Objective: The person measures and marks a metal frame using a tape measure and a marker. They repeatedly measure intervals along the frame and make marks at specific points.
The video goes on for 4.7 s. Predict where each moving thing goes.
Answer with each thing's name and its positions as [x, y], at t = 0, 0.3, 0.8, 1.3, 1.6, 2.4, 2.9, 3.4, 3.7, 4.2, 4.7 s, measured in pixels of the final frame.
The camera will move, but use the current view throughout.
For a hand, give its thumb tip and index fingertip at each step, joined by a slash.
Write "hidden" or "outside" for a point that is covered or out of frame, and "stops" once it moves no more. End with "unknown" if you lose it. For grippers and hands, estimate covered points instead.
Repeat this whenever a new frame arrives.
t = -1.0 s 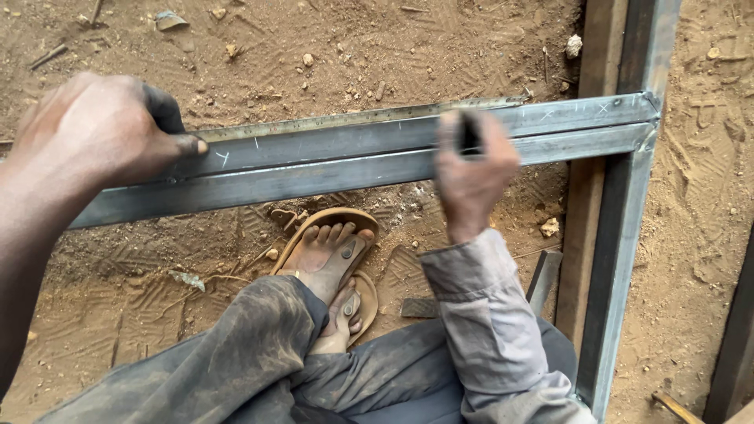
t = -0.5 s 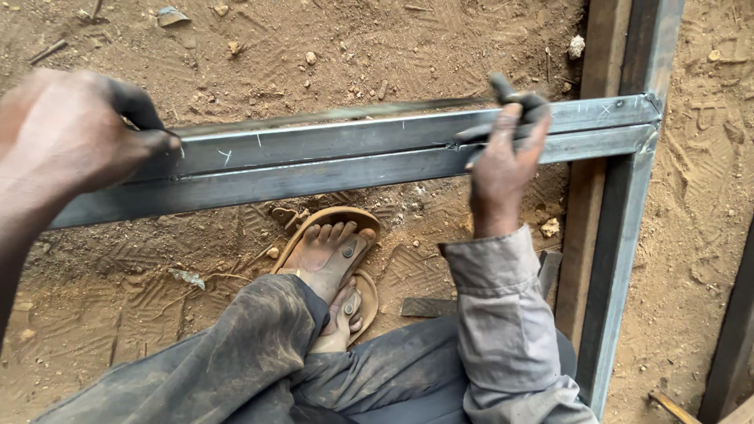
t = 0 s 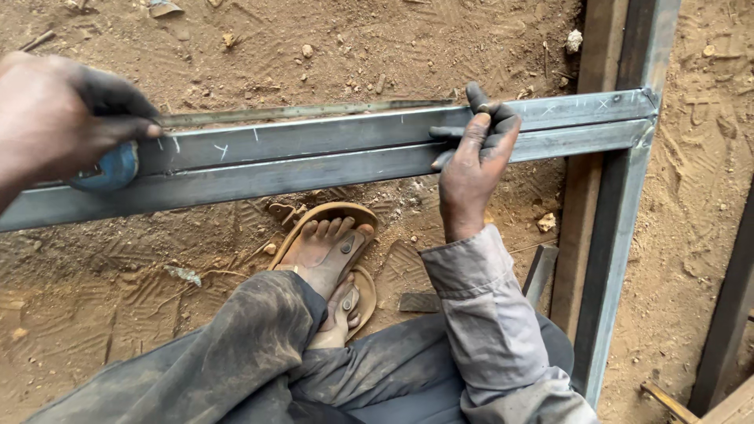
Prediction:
blue tape measure: [253, 114] [208, 124] [211, 125] [246, 116] [323, 113] stops
small chalk marker: hidden hidden hidden hidden [523, 103] [426, 124] [421, 115] [417, 123] [407, 119] [395, 118] [420, 129]
left hand: [154, 132]/[153, 117] [104, 138]/[109, 132] [95, 148]/[99, 132] [131, 141]/[137, 128] [219, 131]/[213, 116] [219, 134]/[212, 116] [217, 134]/[211, 117] [215, 134]/[214, 115] [216, 135]/[214, 117] [216, 136]/[217, 118] [214, 138]/[215, 123]
right hand: [485, 115]/[482, 107] [450, 111]/[449, 107] [429, 115]/[430, 115] [461, 109]/[458, 108] [525, 107]/[521, 105] [428, 130]/[433, 127] [420, 122]/[425, 118] [418, 127]/[424, 135] [407, 127]/[412, 127] [395, 123]/[400, 120] [420, 130]/[423, 131]

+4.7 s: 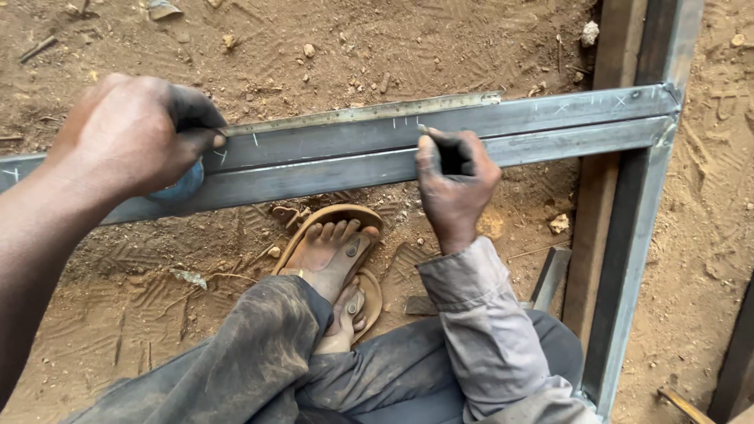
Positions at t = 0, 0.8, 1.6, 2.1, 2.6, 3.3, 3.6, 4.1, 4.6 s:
blue tape measure: [320, 118] [314, 114] [284, 121] stops
small chalk marker: [423, 128] [497, 85] [428, 106] [423, 100] [441, 94] stops
right hand: [422, 130]/[425, 131] [497, 93]/[499, 90] [425, 110]/[428, 103] [427, 105]/[432, 99] [437, 102]/[439, 94] [432, 100]/[438, 95] [429, 99]/[437, 94] [431, 99]/[436, 94] [437, 102]/[443, 92]

